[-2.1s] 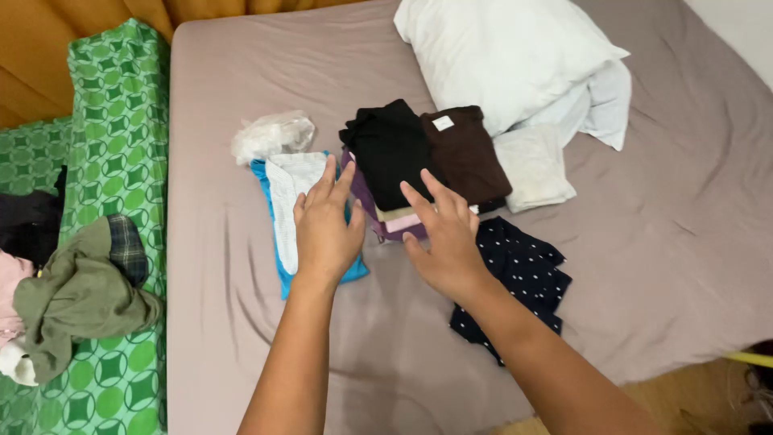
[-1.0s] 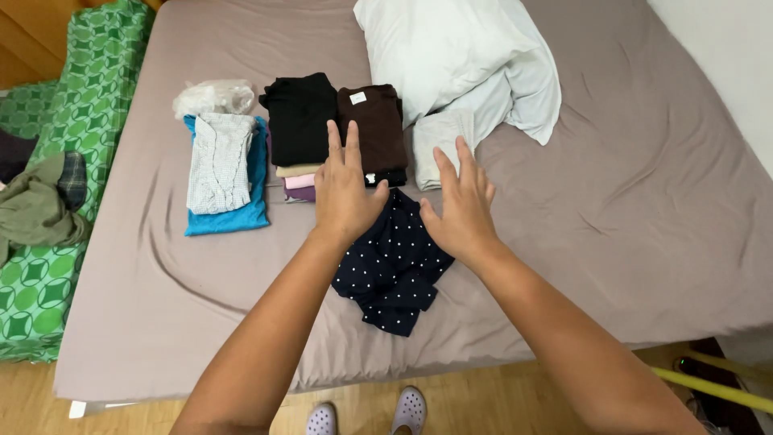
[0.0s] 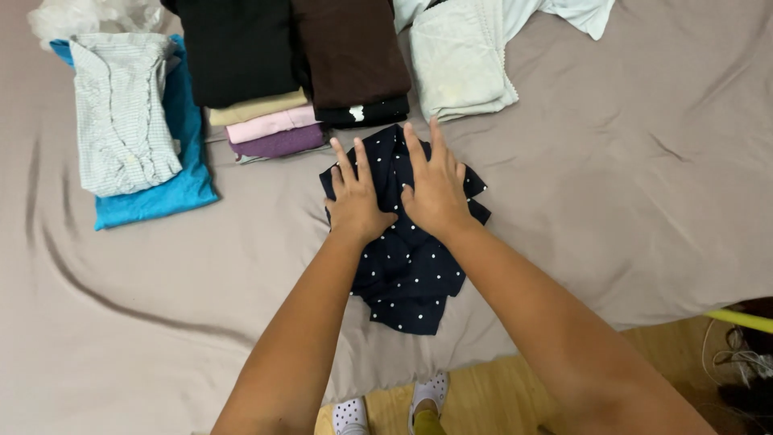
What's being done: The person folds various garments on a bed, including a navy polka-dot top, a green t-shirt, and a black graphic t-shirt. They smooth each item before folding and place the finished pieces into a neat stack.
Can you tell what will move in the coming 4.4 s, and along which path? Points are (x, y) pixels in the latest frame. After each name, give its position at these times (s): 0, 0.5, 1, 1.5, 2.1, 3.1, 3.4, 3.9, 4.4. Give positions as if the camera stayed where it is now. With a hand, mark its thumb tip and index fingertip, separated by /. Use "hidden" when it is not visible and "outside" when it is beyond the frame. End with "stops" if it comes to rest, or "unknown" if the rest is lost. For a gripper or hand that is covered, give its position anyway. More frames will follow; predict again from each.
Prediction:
navy polka-dot top: (405, 239) (399, 248) (550, 274) hidden hidden hidden hidden hidden hidden
left hand: (396, 221)/(354, 139) (361, 202)/(374, 182) (461, 200)/(486, 118) (639, 130)/outside outside outside outside outside outside
right hand: (407, 193)/(409, 125) (408, 217)/(398, 144) (493, 203)/(491, 165) outside outside outside outside outside outside

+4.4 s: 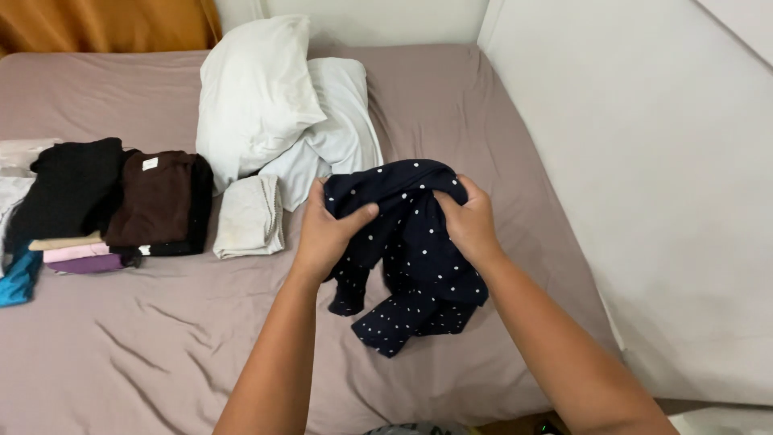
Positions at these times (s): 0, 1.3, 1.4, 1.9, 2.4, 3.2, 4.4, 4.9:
navy polka-dot top: (413, 242) (365, 234) (362, 229) (377, 230) (382, 245) (394, 170) (384, 246) (392, 257)
left hand: (373, 205)/(347, 183) (270, 181)/(271, 168) (257, 174)/(257, 167) (284, 171)/(287, 152) (312, 205)/(312, 187) (323, 122)/(336, 121) (309, 282)/(307, 267) (311, 287)/(303, 277)
right hand: (435, 191)/(432, 183) (452, 195)/(448, 184) (466, 194)/(465, 183) (457, 177)/(451, 167) (457, 197)/(451, 174) (462, 125)/(448, 120) (459, 275)/(449, 263) (466, 305)/(458, 291)

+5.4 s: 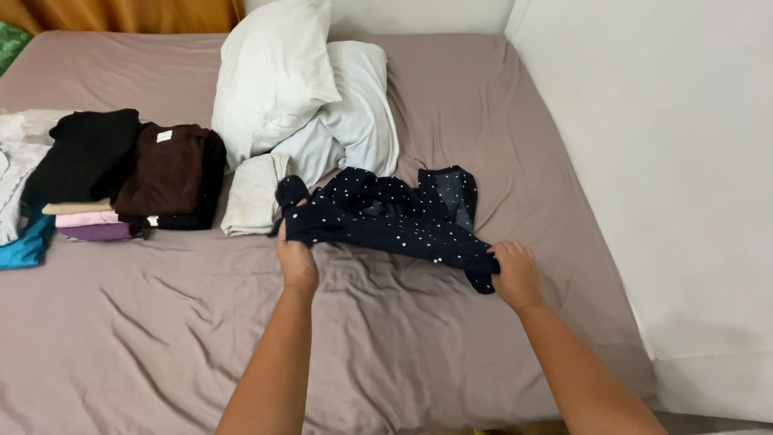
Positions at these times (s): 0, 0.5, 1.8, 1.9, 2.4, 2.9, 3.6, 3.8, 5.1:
navy polka-dot top: (393, 221) (390, 257) (408, 248) (405, 246) (405, 248) (405, 249) (400, 243) (402, 242) (416, 250)
left hand: (294, 216)/(303, 202) (290, 313)/(289, 298) (336, 251)/(318, 217) (351, 263)/(331, 223) (345, 290)/(351, 274) (323, 256)/(310, 254) (380, 247)/(372, 243) (402, 292)/(421, 267) (375, 247)/(369, 242)
right hand: (497, 267)/(491, 254) (476, 324)/(470, 305) (527, 271)/(547, 253) (512, 268)/(530, 251) (472, 300)/(468, 291) (407, 309)/(406, 260) (419, 249)/(407, 251) (428, 250)/(419, 251) (441, 245)/(462, 219)

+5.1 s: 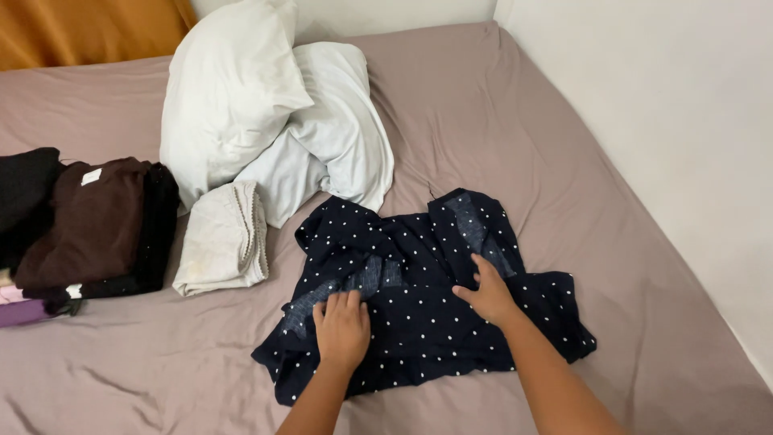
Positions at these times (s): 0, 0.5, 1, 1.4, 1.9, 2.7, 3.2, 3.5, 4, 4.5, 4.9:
navy polka-dot top: (423, 302) (415, 292) (417, 292) (419, 296) (429, 294) (426, 287) (427, 293) (429, 305) (429, 325) (448, 326) (433, 334)
left hand: (368, 307)/(359, 300) (362, 276)/(372, 244) (357, 291)/(353, 234) (356, 291)/(345, 259) (310, 304)/(317, 302) (350, 265)/(314, 224) (343, 252)/(342, 252) (328, 259)/(323, 270) (334, 367)/(330, 367) (372, 393)/(381, 388) (350, 376)/(348, 370)
right hand: (455, 291)/(476, 252) (451, 306)/(440, 242) (455, 309)/(444, 240) (483, 266)/(512, 243) (529, 299)/(543, 307) (513, 248)/(502, 204) (512, 255)/(513, 208) (530, 268)/(537, 250) (575, 315)/(579, 303) (413, 274)/(386, 285) (482, 280)/(462, 265)

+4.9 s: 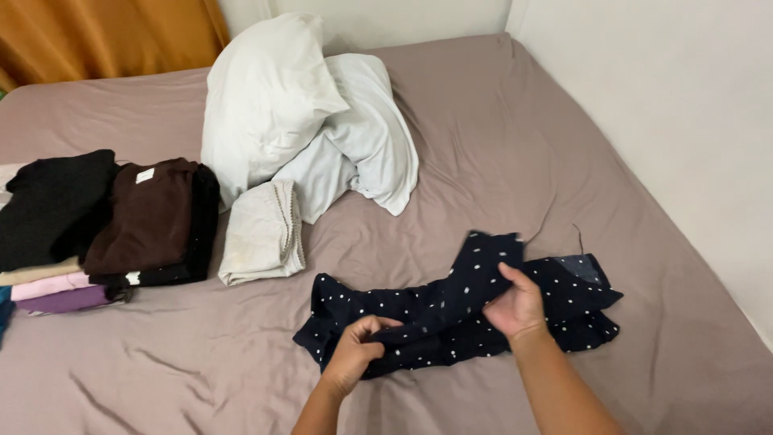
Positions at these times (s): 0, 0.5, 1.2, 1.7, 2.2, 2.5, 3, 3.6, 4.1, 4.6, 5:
navy polka-dot top: (457, 314) (462, 311) (429, 319) (376, 322) (379, 319) (349, 327) (276, 333) (199, 353) (147, 300) outside outside
left hand: (383, 352)/(381, 346) (421, 312)/(421, 292) (363, 296)/(376, 288) (341, 320)/(312, 307) (379, 337)/(365, 309) (306, 288)/(347, 299) (275, 315)/(279, 266) (171, 324)/(206, 268) (117, 258)/(126, 229) outside outside
right hand: (500, 266)/(481, 254) (571, 286)/(600, 295) (486, 291)/(494, 270) (389, 317)/(393, 291) (424, 311)/(422, 300) (352, 349)/(342, 323) (284, 321)/(300, 267) (239, 287)/(265, 258) (169, 280)/(194, 187) outside outside

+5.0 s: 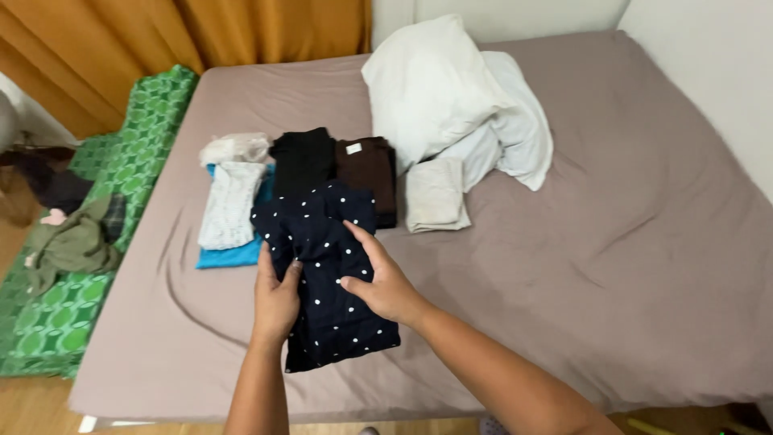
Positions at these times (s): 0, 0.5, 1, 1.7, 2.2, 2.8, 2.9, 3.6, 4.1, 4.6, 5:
navy polka-dot top: (326, 275) (276, 256) (280, 208) (181, 205) (190, 198) (217, 204) (219, 201) (212, 199) stops
left hand: (296, 262)/(267, 237) (256, 251)/(233, 227) (265, 214)/(243, 191) (190, 206)/(179, 186) (196, 197)/(191, 179) (215, 205)/(207, 186) (218, 211)/(205, 181) (221, 214)/(226, 190) (181, 196)/(182, 163) (146, 221)/(144, 181) (139, 266)/(127, 220)
right hand: (342, 283)/(345, 221) (294, 265)/(295, 208) (300, 220)/(299, 169) (210, 224)/(211, 174) (221, 216)/(219, 172) (243, 223)/(251, 182) (240, 224)/(251, 181) (228, 219)/(228, 185) (185, 207)/(180, 167) (162, 234)/(153, 189) (183, 276)/(167, 224)

